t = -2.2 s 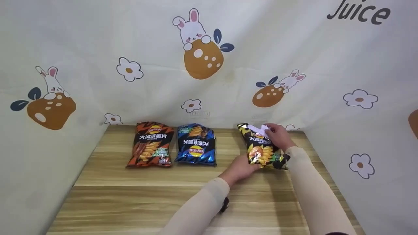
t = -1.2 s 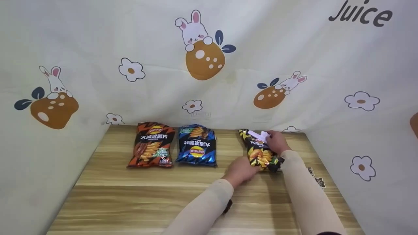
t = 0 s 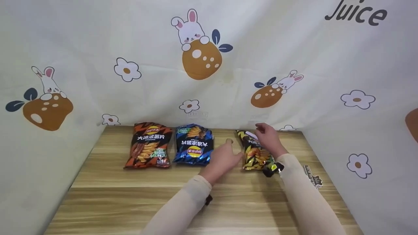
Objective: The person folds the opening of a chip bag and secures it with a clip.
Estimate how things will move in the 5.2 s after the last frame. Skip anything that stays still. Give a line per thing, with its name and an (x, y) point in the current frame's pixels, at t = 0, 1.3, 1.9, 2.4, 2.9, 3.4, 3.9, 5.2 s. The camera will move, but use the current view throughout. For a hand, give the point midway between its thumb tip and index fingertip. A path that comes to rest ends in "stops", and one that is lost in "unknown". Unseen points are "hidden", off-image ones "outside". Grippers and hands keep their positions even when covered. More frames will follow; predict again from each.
blue chip bag: (193, 145) (193, 145) (195, 145) (200, 145) (202, 146) (207, 144) (215, 150) (217, 165)
left hand: (234, 148) (189, 136) (181, 138) (184, 138) (195, 139) (199, 138) (208, 143) (213, 162)
right hand: (253, 130) (224, 138) (208, 142) (204, 142) (202, 143) (209, 143) (218, 149) (221, 166)

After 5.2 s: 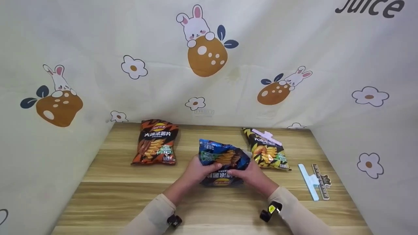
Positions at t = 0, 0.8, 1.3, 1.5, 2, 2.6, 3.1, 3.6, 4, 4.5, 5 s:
left hand: (218, 159) (217, 164) (217, 163) (217, 163) (213, 157) (216, 141) (228, 152) (225, 151) (226, 150) (225, 150) (223, 152)
right hand: (226, 164) (230, 163) (241, 162) (243, 164) (244, 164) (244, 163) (243, 163) (243, 162) (243, 162) (243, 164) (240, 166)

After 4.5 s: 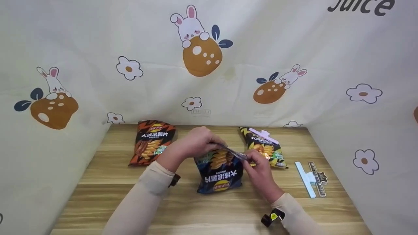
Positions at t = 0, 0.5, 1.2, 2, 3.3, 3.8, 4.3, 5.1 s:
right hand: (240, 163) (236, 165) (233, 161) (231, 163) (235, 164) (235, 164) (237, 162) (279, 153)

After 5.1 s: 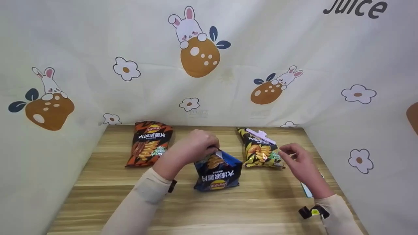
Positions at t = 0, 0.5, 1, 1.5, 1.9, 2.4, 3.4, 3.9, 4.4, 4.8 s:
light blue bag clip: (305, 187) (305, 187) (305, 187) (302, 178) (301, 179) (301, 178) (296, 167) (293, 163) (271, 159) (248, 156)
right hand: (277, 153) (301, 164) (304, 173) (303, 179) (302, 178) (298, 175) (297, 166) (293, 163) (273, 161) (251, 161)

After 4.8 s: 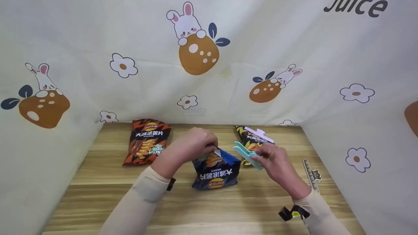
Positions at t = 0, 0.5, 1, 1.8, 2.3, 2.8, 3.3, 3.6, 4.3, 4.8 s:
light blue bag clip: (248, 155) (237, 157) (232, 157) (232, 157) (232, 157) (232, 156) (231, 156) (227, 153) (224, 150) (224, 150)
left hand: (213, 150) (213, 150) (214, 150) (214, 150) (204, 146) (199, 145) (200, 145) (200, 145) (201, 145) (202, 151)
right hand: (249, 160) (237, 160) (233, 160) (231, 159) (231, 158) (232, 157) (231, 157) (227, 155) (224, 151) (224, 150)

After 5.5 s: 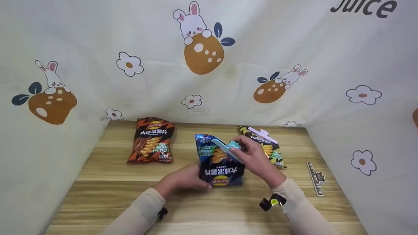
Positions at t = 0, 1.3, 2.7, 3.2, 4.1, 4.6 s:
blue chip bag: (221, 162) (223, 160) (220, 146) (219, 139) (220, 132) (220, 133)
light blue bag clip: (228, 149) (232, 144) (226, 129) (225, 122) (225, 116) (225, 118)
left hand: (210, 177) (209, 177) (209, 162) (207, 154) (208, 145) (208, 147)
right hand: (227, 148) (231, 139) (224, 126) (225, 119) (225, 113) (224, 115)

